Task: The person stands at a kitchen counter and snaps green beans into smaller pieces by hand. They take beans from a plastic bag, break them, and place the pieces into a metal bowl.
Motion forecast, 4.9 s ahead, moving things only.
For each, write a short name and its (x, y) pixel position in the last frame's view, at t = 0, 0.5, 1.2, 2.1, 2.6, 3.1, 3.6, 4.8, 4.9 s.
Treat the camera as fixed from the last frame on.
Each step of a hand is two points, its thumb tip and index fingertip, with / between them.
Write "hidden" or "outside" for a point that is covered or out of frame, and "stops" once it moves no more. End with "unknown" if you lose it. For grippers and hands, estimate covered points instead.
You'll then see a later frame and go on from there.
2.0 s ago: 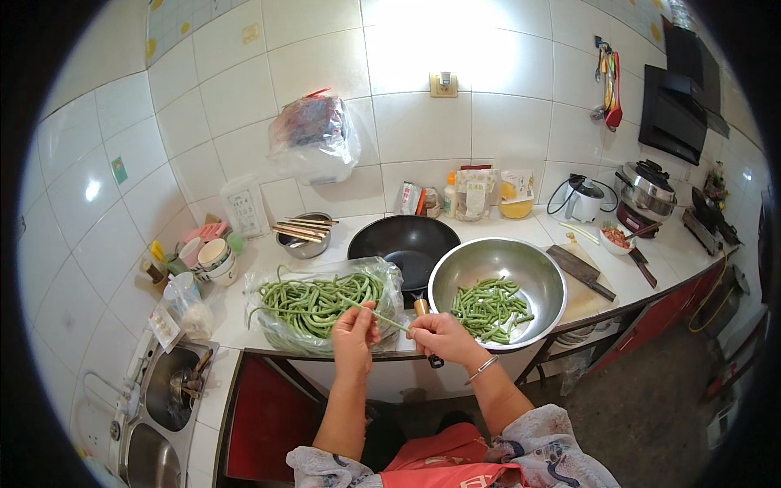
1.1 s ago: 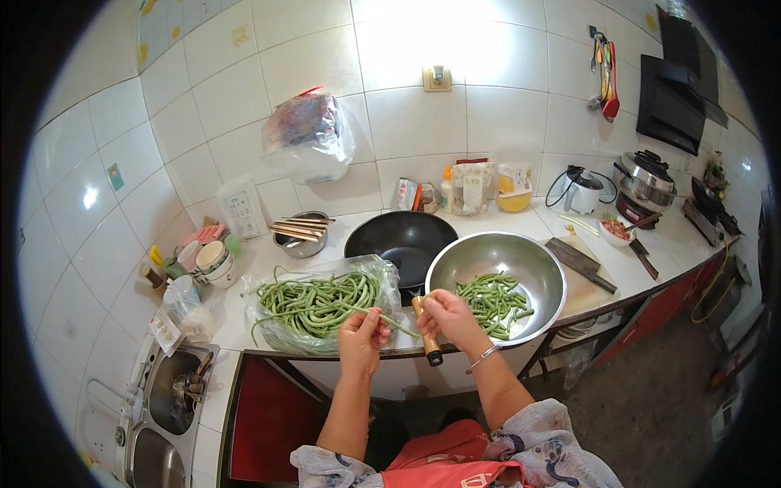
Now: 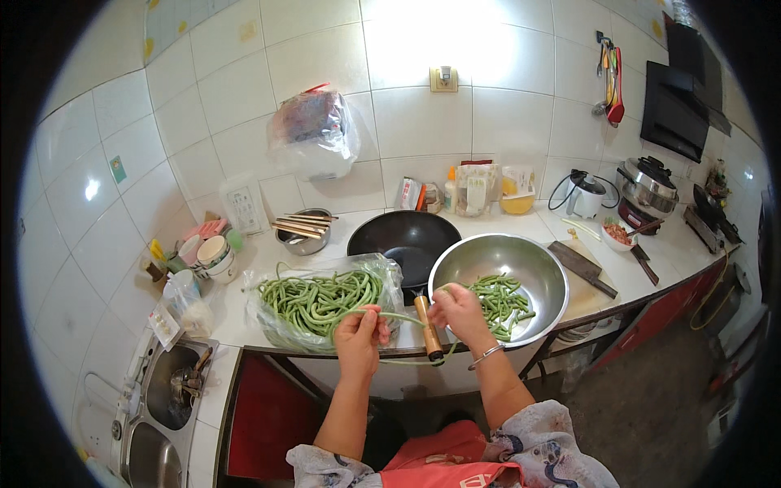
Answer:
long green bean: (383, 315) (374, 314) (375, 312) (378, 327) (389, 319) (377, 317) (385, 321) (356, 342) (345, 327)
left hand: (371, 313)/(378, 311) (368, 310)/(376, 307) (361, 308)/(371, 307) (381, 322)/(387, 318) (376, 312)/(386, 313) (367, 314)/(377, 313) (378, 316)/(391, 317) (371, 331)/(379, 327) (365, 320)/(377, 320)
right hand: (437, 295)/(434, 305) (417, 326)/(412, 333) (427, 303)/(421, 308) (430, 308)/(436, 312) (420, 318)/(414, 322) (426, 318)/(426, 319) (423, 312)/(419, 319) (450, 294)/(452, 297) (447, 295)/(446, 298)

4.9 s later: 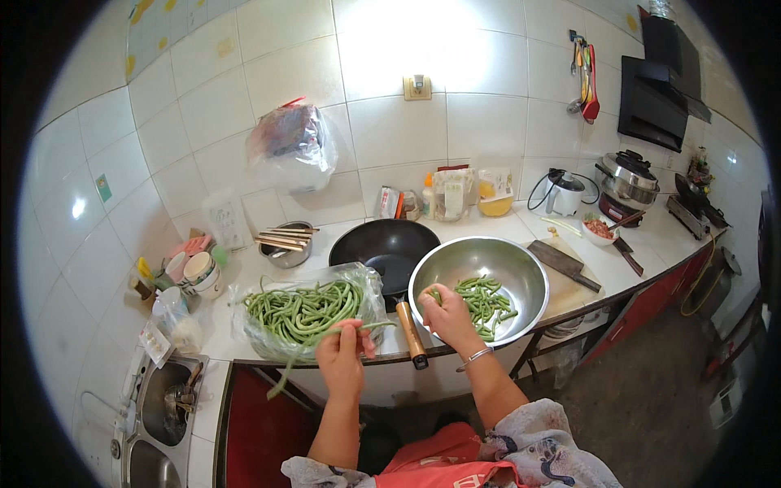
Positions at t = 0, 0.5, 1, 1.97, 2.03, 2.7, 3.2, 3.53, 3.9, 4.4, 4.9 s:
long green bean: (327, 334) (358, 326) (351, 355) (358, 331) (357, 328) (364, 331) (359, 327) (359, 331) (381, 351) (364, 356) (368, 331)
left hand: (346, 326)/(357, 326) (357, 321)/(368, 322) (365, 342)/(368, 334) (363, 328)/(372, 327) (349, 326)/(358, 324) (348, 327)/(359, 327) (341, 324)/(350, 321) (337, 327)/(345, 322) (371, 352)/(371, 345) (355, 355)/(356, 346) (351, 326)/(360, 323)
right hand: (426, 298)/(425, 301) (397, 334)/(393, 342) (402, 321)/(402, 323) (398, 344)/(396, 351) (400, 341)/(400, 347) (399, 323)/(398, 332) (400, 341)/(396, 349) (402, 341)/(397, 349) (397, 335)/(401, 343) (401, 313)/(398, 321) (396, 331)/(390, 341)

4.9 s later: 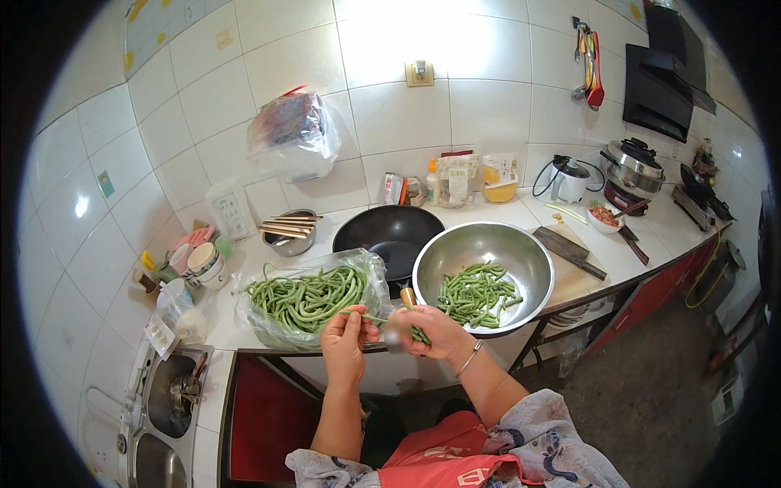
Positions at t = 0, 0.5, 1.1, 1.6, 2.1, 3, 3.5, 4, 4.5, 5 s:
long green bean: (371, 317) (375, 327) (382, 326) (390, 316) (378, 315) hidden hidden hidden hidden hidden
long green bean: hidden hidden hidden hidden hidden hidden (323, 298) (388, 310) (389, 299) (395, 289)
left hand: (354, 312)/(363, 309) (368, 328)/(370, 322) (376, 326)/(377, 322) (384, 329)/(380, 328) (365, 324)/(365, 324) (321, 316)/(319, 310) (316, 306)/(317, 301) (339, 345)/(340, 336) (316, 336)/(307, 327) (289, 300)/(296, 290)
right hand: (399, 317)/(393, 327) (410, 301)/(406, 308) (392, 331)/(391, 338) (399, 314)/(397, 319) (395, 310)/(389, 314) (467, 270)/(469, 256) (444, 281)/(441, 274) (418, 278)/(396, 286) (478, 254)/(462, 246) (538, 262)/(527, 248)

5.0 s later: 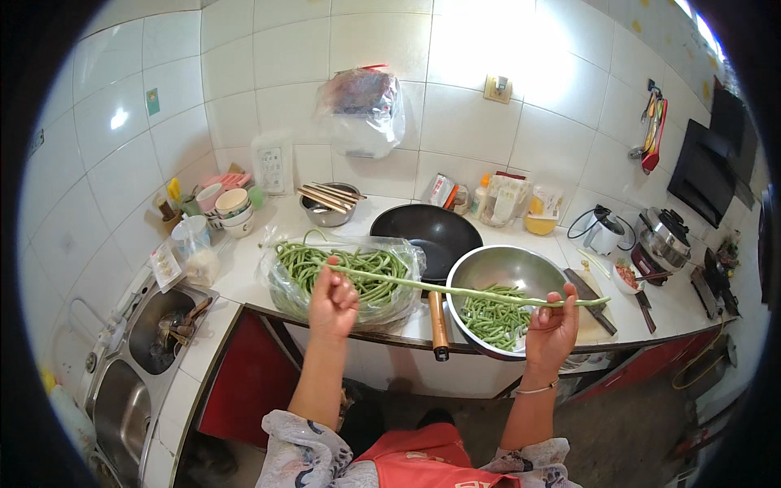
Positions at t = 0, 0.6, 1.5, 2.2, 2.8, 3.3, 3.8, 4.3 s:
long green bean: (439, 289) (409, 283) (409, 287) (392, 277) (429, 327) (417, 316) (397, 319) (405, 303)
left hand: (326, 270)/(335, 261) (269, 261)/(275, 253) (260, 262)/(268, 259) (262, 256)/(269, 256) (415, 308)/(424, 304) (412, 307)/(417, 300) (388, 296)/(393, 294) (403, 311)/(403, 299)
right hand: (575, 301)/(568, 285) (566, 296)/(561, 282) (555, 289)/(550, 288) (493, 283)/(486, 276) (443, 326)/(438, 310) (422, 331)/(427, 325) (437, 327)/(440, 327) (435, 328)/(435, 331)

